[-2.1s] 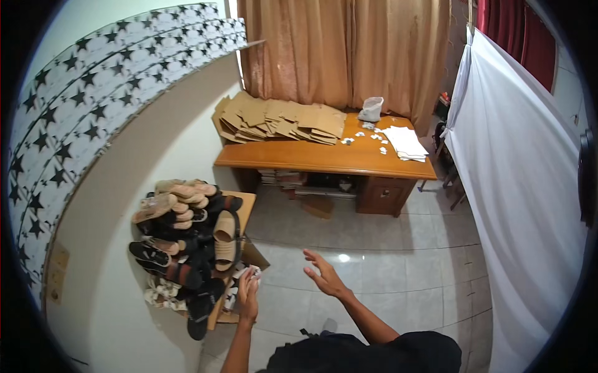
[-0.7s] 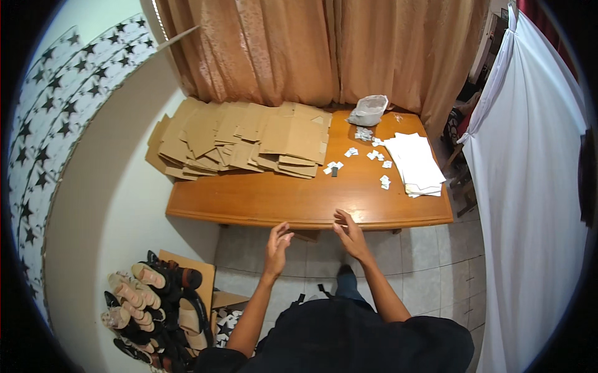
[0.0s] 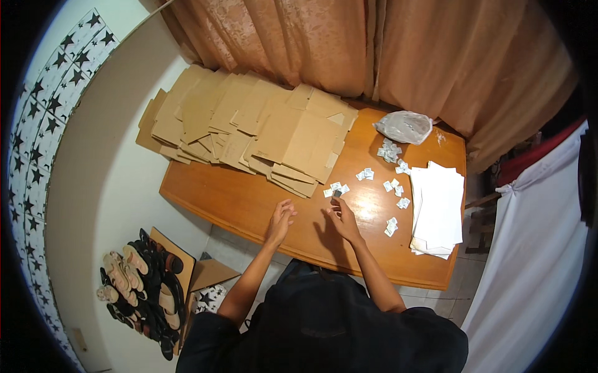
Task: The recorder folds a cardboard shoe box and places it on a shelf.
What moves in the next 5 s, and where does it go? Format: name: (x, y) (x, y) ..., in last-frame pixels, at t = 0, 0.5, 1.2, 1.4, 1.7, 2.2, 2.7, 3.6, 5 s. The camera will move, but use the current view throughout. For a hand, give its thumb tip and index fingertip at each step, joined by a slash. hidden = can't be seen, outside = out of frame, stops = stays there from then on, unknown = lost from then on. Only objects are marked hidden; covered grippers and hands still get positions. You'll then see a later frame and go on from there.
brown cardboard shoe box: (306, 133) (306, 133) (304, 132) (297, 144) (316, 154) (372, 171) (365, 197) (405, 226) (356, 223)
left hand: (291, 207)/(290, 201) (296, 177)/(290, 174) (292, 166)/(288, 168) (285, 170)/(280, 169) (281, 188)/(273, 172) (312, 225)/(315, 225) (355, 272)/(344, 205) (381, 282)/(375, 230) (316, 211)/(317, 200)
right hand: (328, 211)/(333, 198) (321, 177)/(329, 169) (317, 172)/(323, 169) (316, 176)/(323, 174) (326, 189)/(328, 186) (360, 207)/(366, 202) (354, 244)/(364, 226) (404, 243)/(398, 234) (401, 233)/(397, 233)

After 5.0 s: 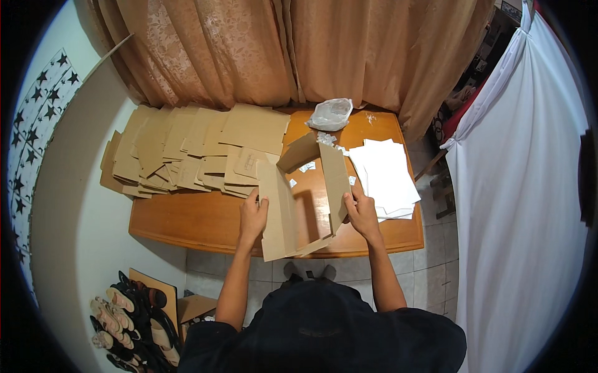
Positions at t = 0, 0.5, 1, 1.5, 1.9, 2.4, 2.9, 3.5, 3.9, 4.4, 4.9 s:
brown cardboard shoe box: (303, 198) (306, 210) (312, 214) (312, 212) (313, 211) (311, 211) (313, 213) (313, 210) (316, 212) (313, 209) (312, 202)
left hand: (265, 197)/(265, 189) (281, 208)/(279, 199) (301, 228)/(291, 207) (306, 232)/(295, 207) (301, 230)/(290, 206) (310, 228)/(302, 207) (310, 227)/(305, 206) (315, 221)/(314, 209) (317, 222)/(315, 209) (318, 220)/(313, 206) (312, 223)/(313, 211)
right hand: (346, 194)/(344, 197) (333, 212)/(335, 210) (328, 220)/(335, 205) (325, 226)/(330, 200) (329, 228)/(329, 199) (318, 231)/(320, 214) (321, 225)/(319, 197) (327, 246)/(324, 203) (326, 250)/(327, 220) (340, 266)/(323, 234) (330, 242)/(329, 237)

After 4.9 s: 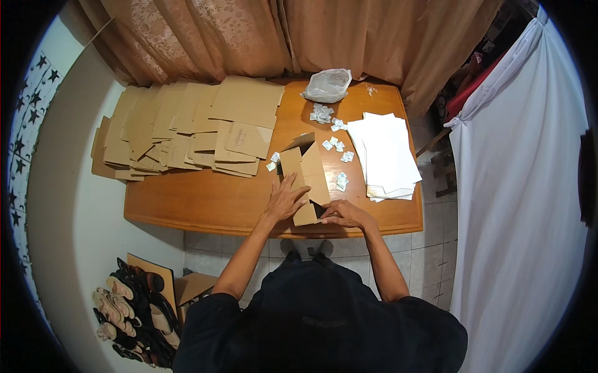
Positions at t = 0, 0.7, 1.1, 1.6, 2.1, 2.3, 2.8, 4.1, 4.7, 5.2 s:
left hand: (305, 201)/(308, 188) (305, 206)/(307, 195) (304, 209)/(308, 196) (306, 208)/(310, 197) (301, 189)/(301, 175) (302, 179)/(296, 168) (305, 175)/(291, 165) (304, 176)/(290, 163) (306, 177)/(291, 161) (306, 195)/(286, 167)
right hand: (324, 223)/(324, 217) (318, 201)/(327, 200) (319, 202)/(327, 200) (316, 203)/(327, 190) (325, 176)/(332, 168) (314, 153)/(313, 140) (310, 157)/(303, 154) (317, 170)/(320, 160) (316, 179)/(318, 166) (320, 204)/(330, 187)

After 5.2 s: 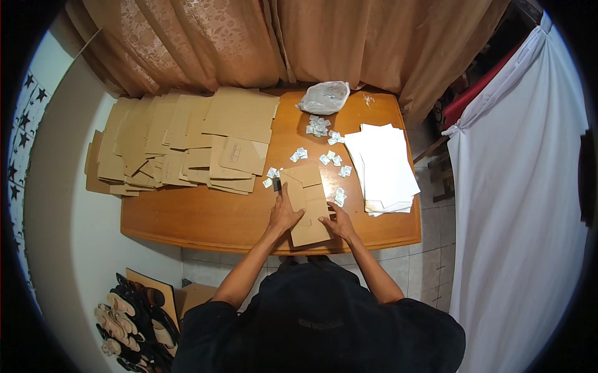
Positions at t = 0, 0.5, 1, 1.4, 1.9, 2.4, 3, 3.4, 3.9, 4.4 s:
brown cardboard shoe box: (306, 204) (307, 203) (305, 205) (302, 199) (306, 173) (297, 192) (296, 195) (297, 193) (293, 182) (293, 193)
left hand: (304, 211)/(284, 183) (313, 218)/(292, 188) (300, 196)/(293, 162) (295, 184)/(274, 160) (277, 170)/(256, 162) (270, 208)/(257, 198) (270, 221)/(257, 206) (271, 219)/(259, 201) (270, 219)/(254, 213) (269, 228)/(248, 213)
right hand: (319, 220)/(329, 202) (319, 220)/(331, 205) (321, 228)/(325, 223) (327, 220)/(333, 208) (337, 199)/(347, 178) (327, 213)/(331, 192) (321, 218)/(343, 190) (323, 221)/(342, 187) (323, 223)/(340, 200) (319, 228)/(339, 205)

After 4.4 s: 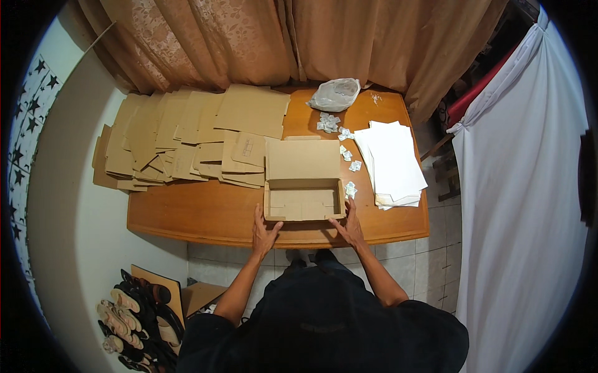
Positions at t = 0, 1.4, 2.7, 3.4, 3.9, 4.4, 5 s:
brown cardboard shoe box: (304, 186) (288, 142) stops
white paper sheet: (392, 162) (392, 162) (392, 162) (386, 159) (399, 143) (382, 157) (326, 190)
left hand: (280, 221)/(259, 207) (354, 199)/(344, 180) (378, 174)/(367, 167) (379, 176)/(368, 170) (367, 168)/(361, 162) (318, 146)/(309, 134) (295, 169)/(311, 186)
right hand: (329, 221)/(349, 198) (377, 208)/(396, 194) (406, 175)/(413, 164) (414, 167)/(414, 163) (419, 158)/(420, 152) (392, 167)/(390, 160) (359, 166)/(354, 167)

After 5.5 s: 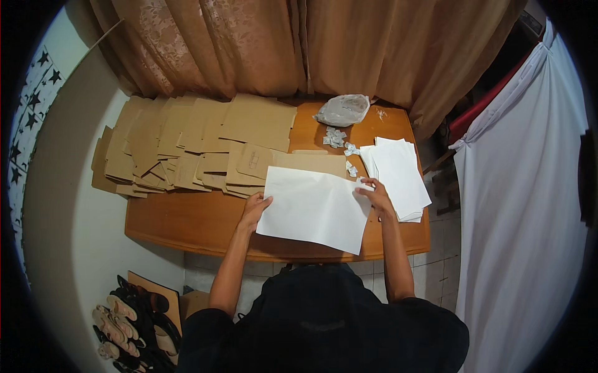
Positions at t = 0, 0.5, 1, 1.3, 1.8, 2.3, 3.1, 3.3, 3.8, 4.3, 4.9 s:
brown cardboard shoe box: (308, 164) (308, 164) (308, 164) (308, 164) (308, 164) (308, 164) (308, 164) (317, 172) (304, 190) (281, 196) (280, 193)
white paper sheet: (314, 208) (310, 208) (311, 209) (311, 208) (310, 216) (308, 220) (307, 218) (308, 214) (304, 216) (284, 217) (275, 215)
left hand: (273, 199)/(271, 200) (267, 206)/(264, 207) (262, 202)/(257, 201) (288, 214)/(290, 203) (297, 226)/(298, 205) (297, 231)/(298, 208) (298, 220)/(299, 207) (283, 199)/(281, 197) (266, 218)/(265, 214) (248, 229)/(244, 221) (333, 206)/(330, 198)
right hand: (355, 190)/(361, 181) (352, 201)/(359, 191) (352, 198)/(362, 184) (327, 215)/(327, 200) (321, 223)/(321, 203) (323, 219)/(320, 209) (323, 218)/(321, 209) (336, 208)/(337, 199) (342, 210)/(344, 204) (322, 205)/(323, 196) (362, 214)/(366, 207)

